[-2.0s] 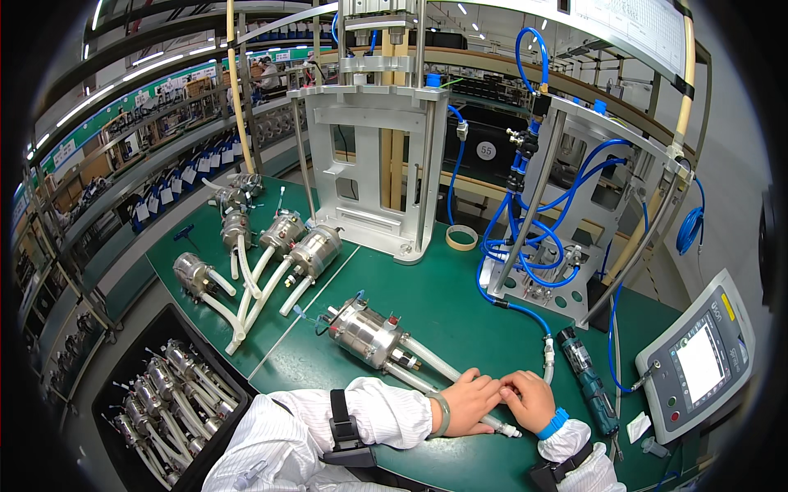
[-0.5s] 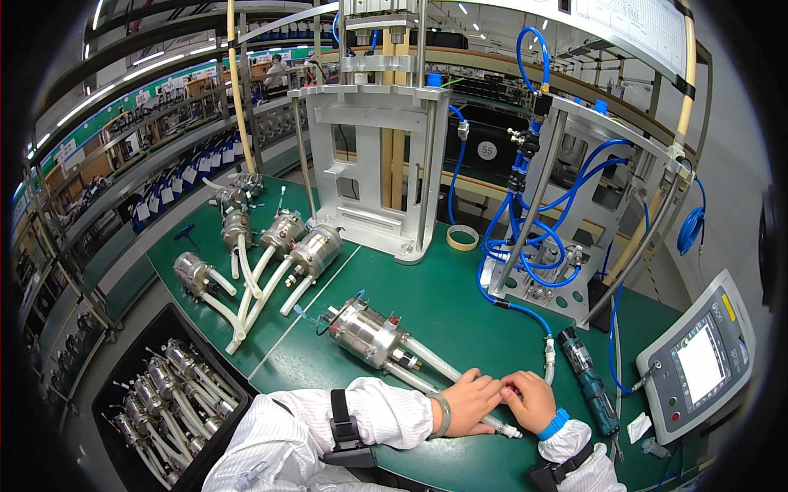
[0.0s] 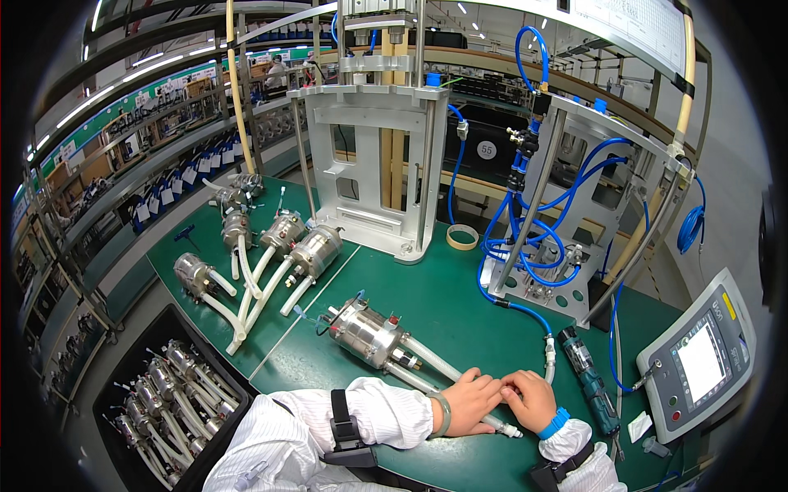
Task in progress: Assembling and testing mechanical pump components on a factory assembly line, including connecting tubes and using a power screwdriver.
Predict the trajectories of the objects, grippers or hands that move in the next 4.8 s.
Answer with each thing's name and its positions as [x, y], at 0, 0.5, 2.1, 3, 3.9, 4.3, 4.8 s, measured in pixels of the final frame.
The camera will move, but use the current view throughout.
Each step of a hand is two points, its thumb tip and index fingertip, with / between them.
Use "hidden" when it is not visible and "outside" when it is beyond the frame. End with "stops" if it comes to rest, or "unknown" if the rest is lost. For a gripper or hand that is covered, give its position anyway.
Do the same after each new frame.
teal and black power screwdriver: [589, 381] [589, 381] [589, 381] [589, 381] [580, 370] [589, 347] [648, 362]

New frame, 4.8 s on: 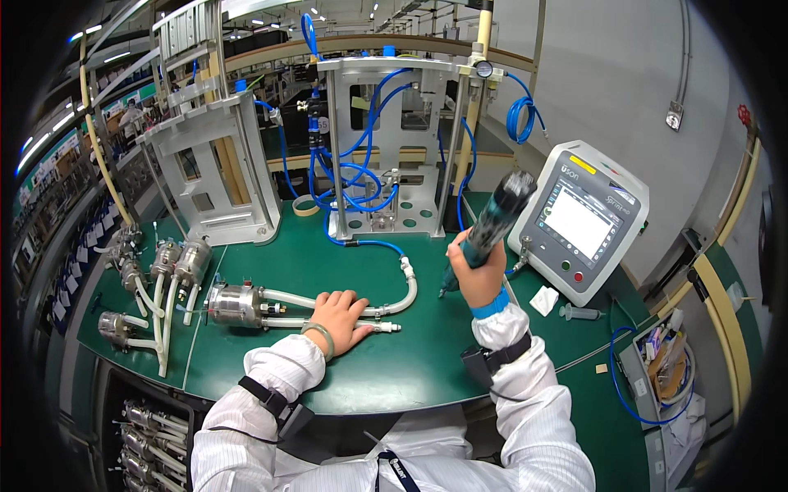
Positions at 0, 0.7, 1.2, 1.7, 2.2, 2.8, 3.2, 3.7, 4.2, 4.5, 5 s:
teal and black power screwdriver: [485, 234] [459, 198] [459, 198] [447, 192] [390, 209] [383, 214] stops
left hand: [367, 328]/[364, 303] [371, 340]/[367, 309] [370, 342]/[368, 309] [366, 343]/[364, 308] [372, 341]/[367, 307] [367, 333]/[368, 308] [374, 341]/[370, 302] stops
right hand: [447, 247]/[465, 233] [438, 220]/[449, 201] [450, 215]/[450, 196] [432, 215]/[437, 200] [383, 244]/[372, 230] [404, 231]/[372, 231] [407, 222]/[374, 230] [410, 224]/[375, 234] [408, 226]/[373, 237] stops

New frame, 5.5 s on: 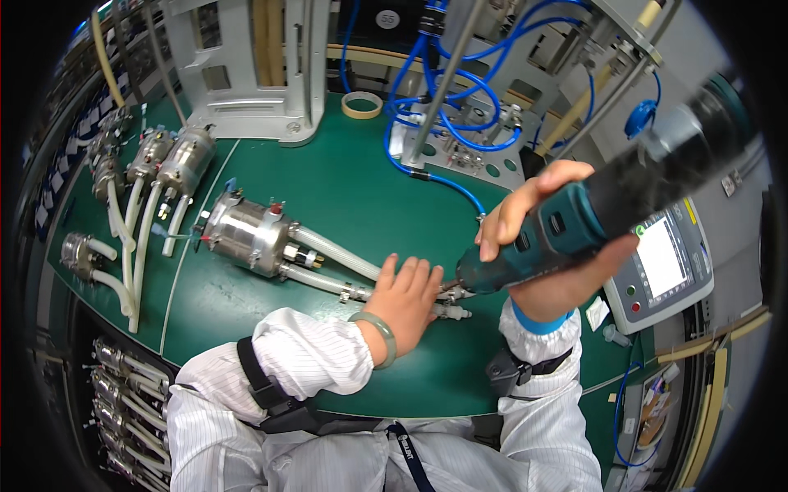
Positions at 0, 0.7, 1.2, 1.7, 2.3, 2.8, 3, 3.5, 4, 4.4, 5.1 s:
steel pump canister with white tubes: [248, 235] [248, 235] [248, 235] [245, 239] [243, 249] stops
teal and black power screwdriver: [597, 207] [435, 180] [424, 180] [408, 183] [404, 186] [403, 187] [409, 187] [406, 179] [554, 165] [533, 251] [546, 257]
white test hose on blue air line: [483, 224] [483, 224] [483, 224] [483, 224] [483, 224] [483, 224] [483, 224] [483, 224] [483, 224] [483, 224] [520, 254]
left hand: [430, 313]/[435, 271] [430, 304]/[445, 287] [434, 300]/[444, 279] [437, 300]/[448, 280] [435, 304]/[444, 284] [438, 303]/[447, 282] [440, 303]/[449, 282] [438, 306]/[446, 287] [425, 314]/[433, 272] [422, 313]/[432, 272] [420, 301]/[426, 278]
right hand: [653, 245]/[543, 177] [484, 240]/[370, 194] [485, 263]/[357, 198] [444, 269]/[348, 205] [448, 258]/[342, 208] [434, 277]/[344, 210] [435, 282]/[345, 216] [418, 282]/[340, 208] [549, 217]/[538, 185] [525, 264]/[546, 260] [445, 263]/[447, 261]

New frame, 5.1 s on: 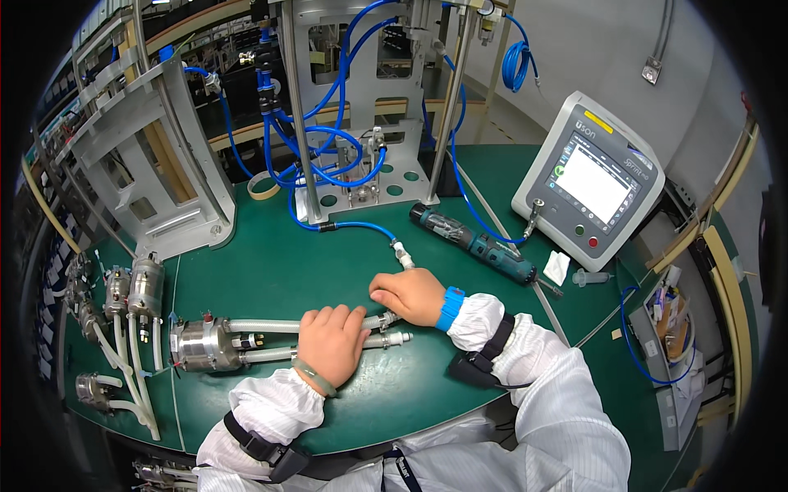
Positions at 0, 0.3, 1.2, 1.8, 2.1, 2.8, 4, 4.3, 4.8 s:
steel pump canister with white tubes: [206, 346] [208, 339] [196, 339] [195, 344] [195, 349] [215, 341] [231, 335] stops
white test hose on blue air line: [408, 264] [414, 261] [414, 322] [404, 302] stops
short white tube with end plug: [376, 341] [376, 341] [376, 341] [347, 371] [356, 346] [347, 403] [352, 373] [371, 396] [356, 388]
small metal hose clamp: [385, 320] [393, 322] [391, 306] [390, 297] stops
small metal hose clamp: hidden hidden hidden hidden [294, 349] [309, 361] [331, 357] [333, 359] [336, 361]
left hand: [368, 334]/[364, 313] [371, 340]/[365, 323] [354, 330]/[350, 313] [326, 328]/[328, 295] [295, 362]/[268, 311] [311, 334]/[297, 299] [322, 320]/[321, 299] [325, 320]/[326, 301] [331, 322]/[331, 301]
right hand: [374, 293]/[379, 290] [381, 290]/[392, 289] [376, 327]/[374, 307] [358, 384]/[352, 359] [376, 346]/[376, 332] [329, 362]/[338, 380] [363, 364]/[376, 353] [362, 368]/[381, 365] [364, 372]/[382, 367]

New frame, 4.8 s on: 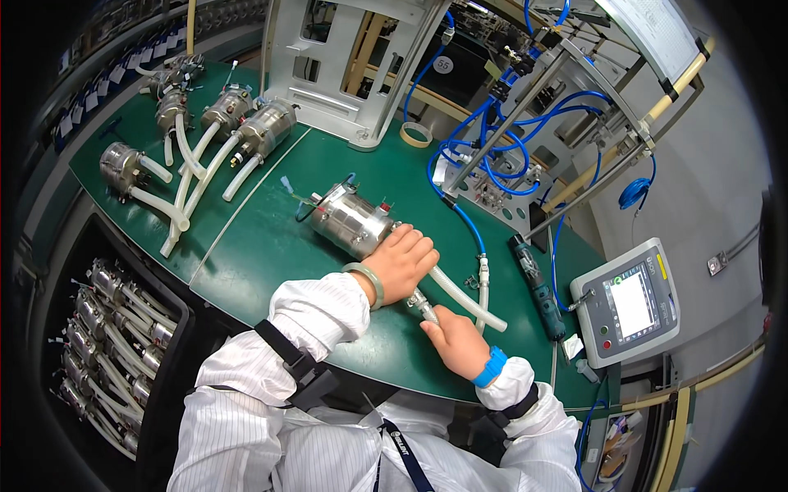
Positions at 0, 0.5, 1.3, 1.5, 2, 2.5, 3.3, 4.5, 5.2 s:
short white tube with end plug: [437, 326] [444, 348] [446, 355] [441, 333] [440, 326] [446, 326] [459, 314] hidden [445, 293]
small metal hose clamp: [414, 300] [414, 304] [416, 309] [419, 310] [419, 306] [423, 307] [422, 282] hidden [445, 315]
left hand: [422, 269]/[432, 255] [422, 273]/[433, 258] [425, 278]/[437, 264] [427, 277]/[438, 262] [427, 276]/[438, 261] [429, 276]/[440, 260] [415, 255]/[429, 237] [416, 262]/[432, 241] [410, 313]/[417, 271]
right hand: [421, 323]/[432, 329] [429, 320]/[440, 335] [433, 324]/[440, 340] [431, 326]/[435, 347] [429, 332]/[442, 335] [434, 329]/[445, 337] [447, 298]/[454, 275] [422, 300]/[433, 289] [462, 323]/[471, 304]

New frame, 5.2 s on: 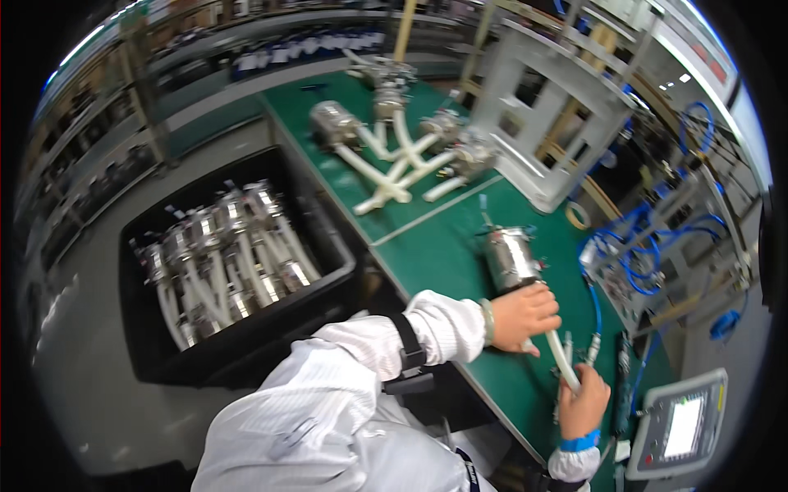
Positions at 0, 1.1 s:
steel pump canister with white tubes: [512, 260] [400, 379]
left hand: [533, 357]/[556, 323] [419, 413]/[391, 300]
right hand: [564, 384]/[579, 370] outside/[513, 464]

